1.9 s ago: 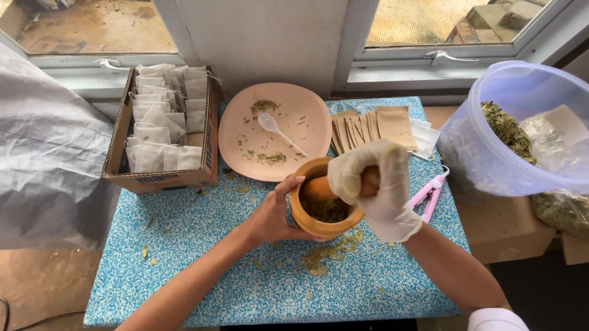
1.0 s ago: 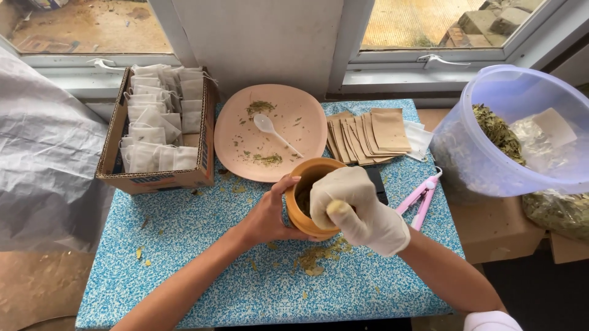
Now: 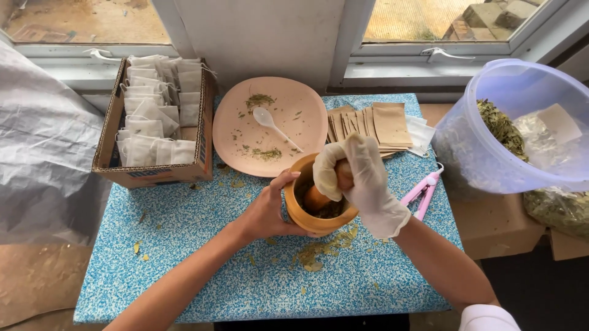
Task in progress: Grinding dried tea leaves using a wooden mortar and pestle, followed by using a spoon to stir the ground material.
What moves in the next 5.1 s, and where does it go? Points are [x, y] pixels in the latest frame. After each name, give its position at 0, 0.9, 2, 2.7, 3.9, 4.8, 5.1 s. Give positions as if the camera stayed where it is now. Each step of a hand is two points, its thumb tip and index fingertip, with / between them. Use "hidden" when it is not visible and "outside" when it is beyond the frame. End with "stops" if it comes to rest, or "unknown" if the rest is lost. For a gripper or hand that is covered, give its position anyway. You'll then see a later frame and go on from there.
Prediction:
right hand: [361, 133]/[331, 191] [346, 141]/[327, 202] [369, 124]/[330, 179] [369, 128]/[332, 187] [359, 137]/[325, 193] [354, 129]/[320, 189] [340, 142]/[317, 199]

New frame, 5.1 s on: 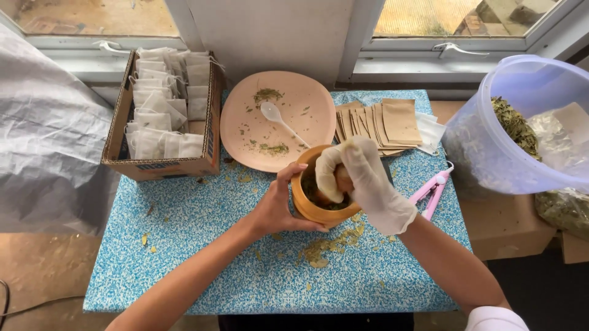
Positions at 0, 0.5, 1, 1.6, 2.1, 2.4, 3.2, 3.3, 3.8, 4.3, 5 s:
wooden pestle: [337, 185] [344, 171] [339, 180] [346, 190] [342, 178] [339, 181] [340, 177] [340, 174] [337, 184] [345, 174] [339, 182]
right hand: [352, 139]/[326, 196] [349, 121]/[342, 180] [346, 122]/[338, 177] [314, 193]/[329, 207] [333, 154]/[345, 195] [332, 167]/[348, 207] [347, 157]/[361, 196] [333, 156]/[352, 192] [340, 157]/[355, 200] [335, 151]/[350, 193] [337, 157]/[349, 204]

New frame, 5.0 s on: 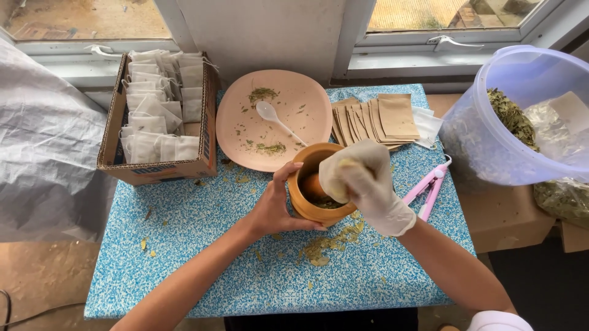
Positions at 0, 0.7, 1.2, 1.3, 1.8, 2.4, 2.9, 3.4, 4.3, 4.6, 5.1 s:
wooden pestle: [335, 180] [333, 187] [339, 184] [333, 178] [334, 190] [335, 188] [344, 173] [337, 184] [338, 185] [337, 195] [356, 196]
right hand: [333, 155]/[346, 203] [338, 145]/[351, 197] [332, 140]/[348, 185] [354, 128]/[344, 175] [335, 152]/[340, 191] [313, 166]/[334, 207] [338, 131]/[344, 183] [353, 132]/[350, 174] [324, 160]/[335, 203] [313, 180]/[338, 215] [337, 197]/[364, 232]

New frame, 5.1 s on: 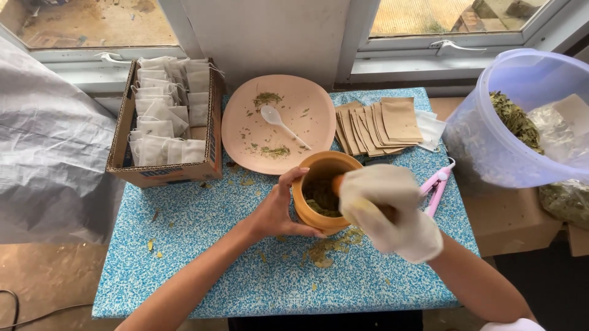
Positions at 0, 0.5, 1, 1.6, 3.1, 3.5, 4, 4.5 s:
wooden pestle: [359, 196] [355, 203] [347, 192] [349, 182] [344, 173] [346, 172] [348, 183] [342, 191]
right hand: [341, 196]/[367, 231] [333, 193]/[350, 227] [328, 181]/[345, 212] [337, 170]/[348, 204] [372, 130]/[354, 179] [379, 123]/[362, 174] [413, 135]/[370, 181] [362, 151]/[346, 194]

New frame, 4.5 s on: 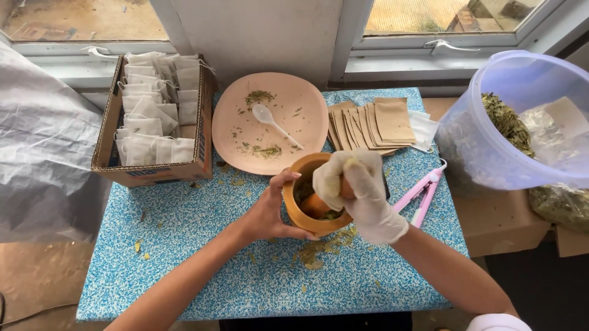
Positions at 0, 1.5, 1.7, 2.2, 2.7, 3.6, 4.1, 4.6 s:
wooden pestle: [329, 196] [326, 195] [332, 176] [326, 192] [349, 195] [331, 192] [330, 188] [333, 186]
right hand: [350, 155]/[334, 198] [324, 153]/[332, 200] [340, 127]/[337, 176] [301, 171]/[322, 207] [375, 137]/[379, 185] [325, 143]/[331, 177] [359, 138]/[353, 177] [356, 137]/[362, 189]

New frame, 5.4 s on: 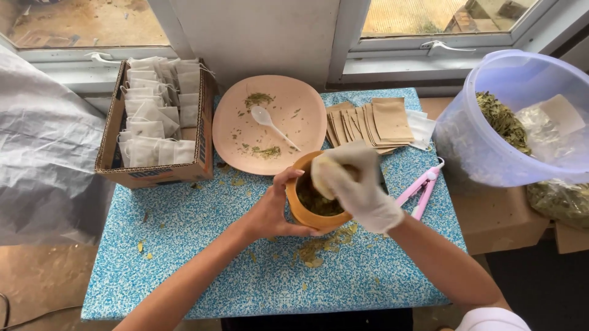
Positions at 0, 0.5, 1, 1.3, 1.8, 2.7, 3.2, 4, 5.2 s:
wooden pestle: [335, 178] [346, 187] [320, 208] [339, 180] [340, 192] [339, 188] [329, 181] [337, 197] [329, 193]
right hand: [315, 165]/[334, 201] [322, 181]/[346, 214] [285, 211]/[312, 229] [315, 169]/[339, 201] [329, 156]/[347, 195] [350, 133]/[351, 177] [351, 127]/[334, 165] [315, 207]/[339, 234] [316, 175]/[330, 219]

